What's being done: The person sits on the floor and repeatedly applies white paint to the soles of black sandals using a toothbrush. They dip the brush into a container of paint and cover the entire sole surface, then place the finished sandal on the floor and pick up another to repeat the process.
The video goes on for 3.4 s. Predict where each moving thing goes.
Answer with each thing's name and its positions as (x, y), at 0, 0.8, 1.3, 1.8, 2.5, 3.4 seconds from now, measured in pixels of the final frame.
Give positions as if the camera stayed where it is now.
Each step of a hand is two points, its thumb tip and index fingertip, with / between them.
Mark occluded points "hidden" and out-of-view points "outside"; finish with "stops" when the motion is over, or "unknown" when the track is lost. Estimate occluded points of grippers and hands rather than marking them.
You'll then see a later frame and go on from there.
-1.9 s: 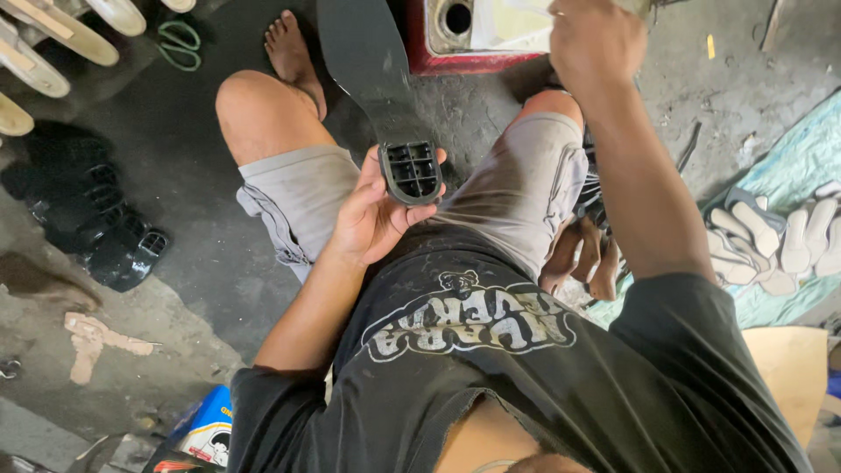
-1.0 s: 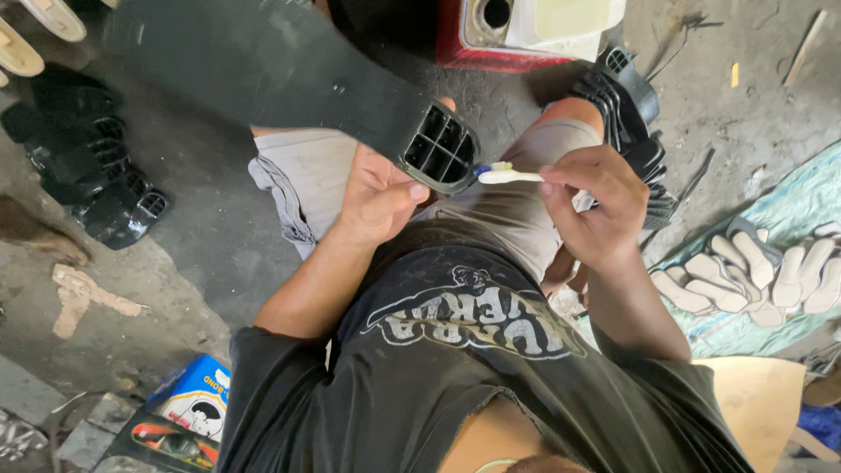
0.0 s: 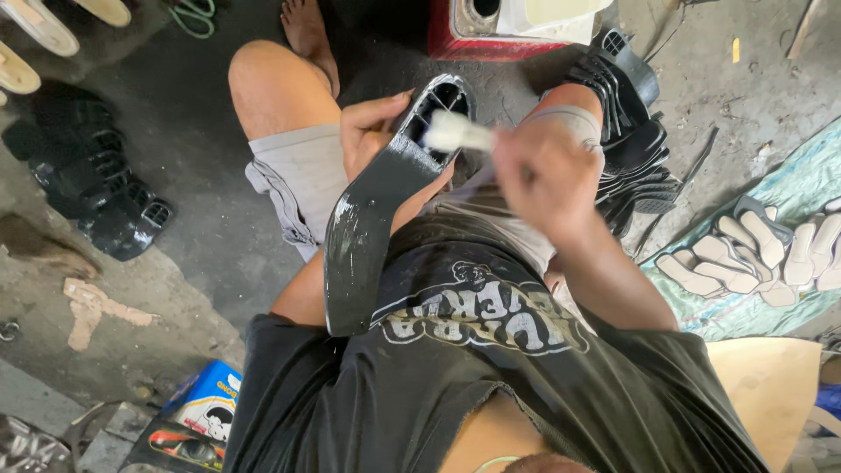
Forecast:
white and blue toothbrush: (476, 137) (556, 98) (536, 109) (505, 107) (564, 118) (648, 174)
black sandal sole: (378, 197) (185, 113) (114, 242) (114, 242) (114, 242) hidden
left hand: (451, 145)/(410, 128) (176, 125)/(172, 92) (160, 189)/(161, 162) (355, 107)/(295, 56) (474, 157)/(458, 162) (439, 141)/(433, 141)
right hand: (497, 144)/(505, 147) (570, 118)/(572, 109) (551, 123)/(551, 111) (504, 130)/(509, 118) (554, 135)/(561, 123) (617, 165)/(612, 175)

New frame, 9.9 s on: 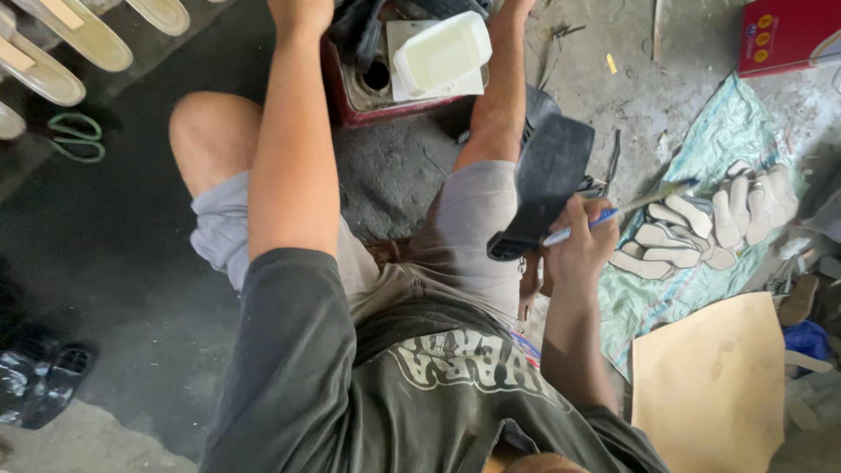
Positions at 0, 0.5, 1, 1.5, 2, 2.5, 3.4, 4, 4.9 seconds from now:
white and blue toothbrush: (615, 214) (651, 272) (600, 189) (465, 84) (470, 34) (416, 181) (393, 253) (428, 161) (434, 176)
black sandal sole: (544, 184) (581, 227) (528, 156) (336, 222) (366, 249) (367, 233) (360, 239) (359, 248) (381, 231)
right hand: (576, 196)/(594, 210) (605, 248)/(618, 267) (556, 182)/(575, 197) (476, 103)/(474, 95) (471, 52)/(458, 46) (445, 182)/(440, 169) (432, 231)/(419, 224) (459, 176)/(449, 167) unknown

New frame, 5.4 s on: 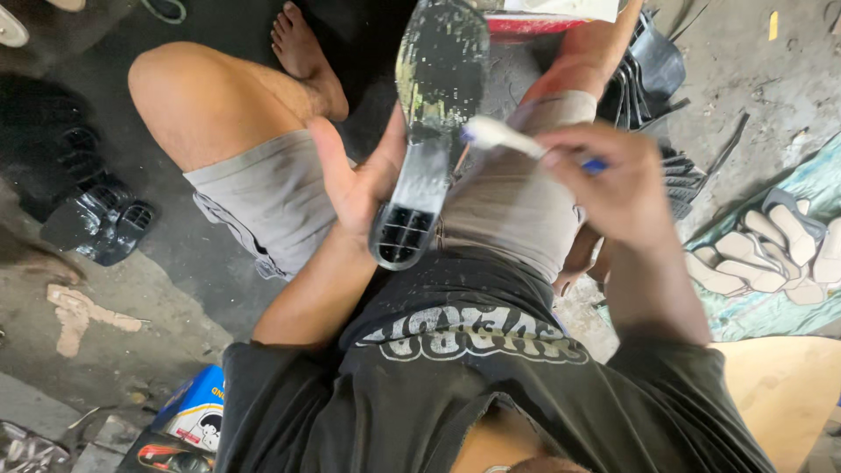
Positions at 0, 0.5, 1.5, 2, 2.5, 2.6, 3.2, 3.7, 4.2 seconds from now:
white and blue toothbrush: (528, 146) (495, 152) (536, 98) (519, 239) (639, 41) (627, 57) (554, 154) (531, 186) (518, 184)
black sandal sole: (430, 134) (459, 152) (478, 155) (432, 108) (439, 77) (436, 86) (401, 63) (342, 66) (375, 224)
left hand: (305, 124)/(430, 86) (327, 149)/(459, 118) (330, 160)/(469, 119) (322, 115)/(394, 50) (413, 152)/(436, 119) (417, 157)/(437, 127) (419, 181)/(427, 132) (419, 201)/(411, 121) (453, 178)/(414, 132)
right hand: (554, 143)/(552, 126) (526, 164)/(522, 151) (561, 133)/(561, 121) (486, 242)/(494, 196) (618, 52)/(620, 32) (638, 17)/(634, 1) (574, 152)/(570, 141) (558, 176)/(563, 174) (550, 174)/(553, 168)

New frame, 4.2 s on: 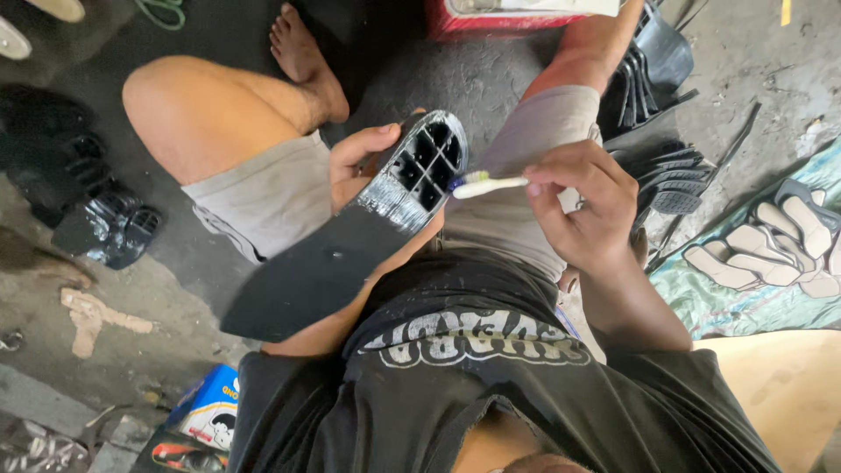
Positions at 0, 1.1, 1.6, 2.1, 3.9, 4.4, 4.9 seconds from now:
white and blue toothbrush: (506, 183) outside (563, 11) (553, 1) outside outside outside
black sandal sole: (352, 236) (196, 174) (257, 212) hidden (168, 252) stops
black sandal sole: hidden hidden hidden hidden hidden (435, 196) (394, 150)
left hand: (438, 181)/(396, 136) (180, 262)/(118, 234) (232, 216)/(242, 205) (216, 214)/(225, 221) (383, 147)/(363, 122) (371, 126)/(460, 104) (350, 131)/(429, 99)
right hand: (539, 171)/(541, 166) (614, 39)/(620, 20) (573, 46)/(576, 30) (563, 38)/(570, 22) outside (596, 7)/outside outside

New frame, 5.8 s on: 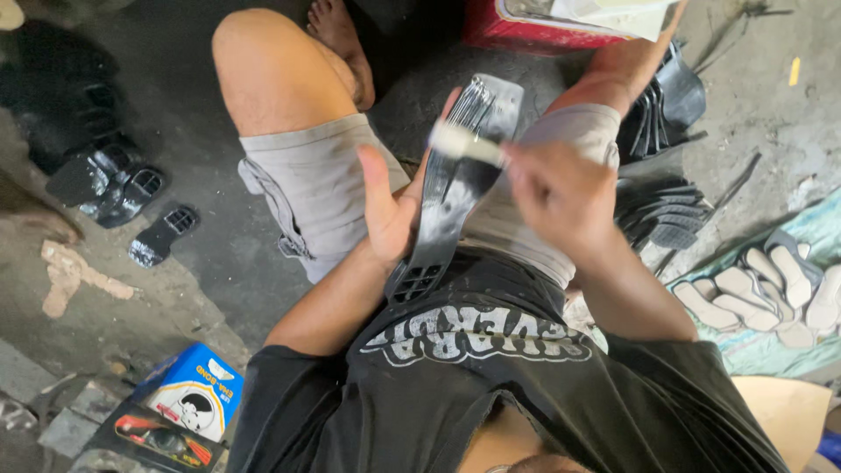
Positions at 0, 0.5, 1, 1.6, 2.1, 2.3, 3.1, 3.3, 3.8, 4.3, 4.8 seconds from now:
white and blue toothbrush: (484, 151) (482, 163) (537, 119) (487, 211) (587, 111) (628, 70) (495, 129) (465, 181) (521, 122) (538, 196) (578, 146)
black sandal sole: (455, 184) (443, 183) (426, 191) (421, 166) (439, 165) (426, 145) (465, 150) (440, 143) (463, 141) (431, 137) (498, 59)
left hand: (354, 147)/(464, 109) (323, 156)/(449, 121) (295, 157)/(438, 117) (312, 144)/(413, 114) (337, 145)/(438, 124) (308, 142)/(422, 107) (322, 166)/(445, 108) (302, 173)/(413, 92) (301, 152)/(433, 89) (305, 202)/(319, 114) (330, 278)/(313, 268)
right hand: (520, 163)/(513, 147) (517, 171)/(513, 165) (561, 141)/(556, 125) (536, 199)/(529, 197) unknown

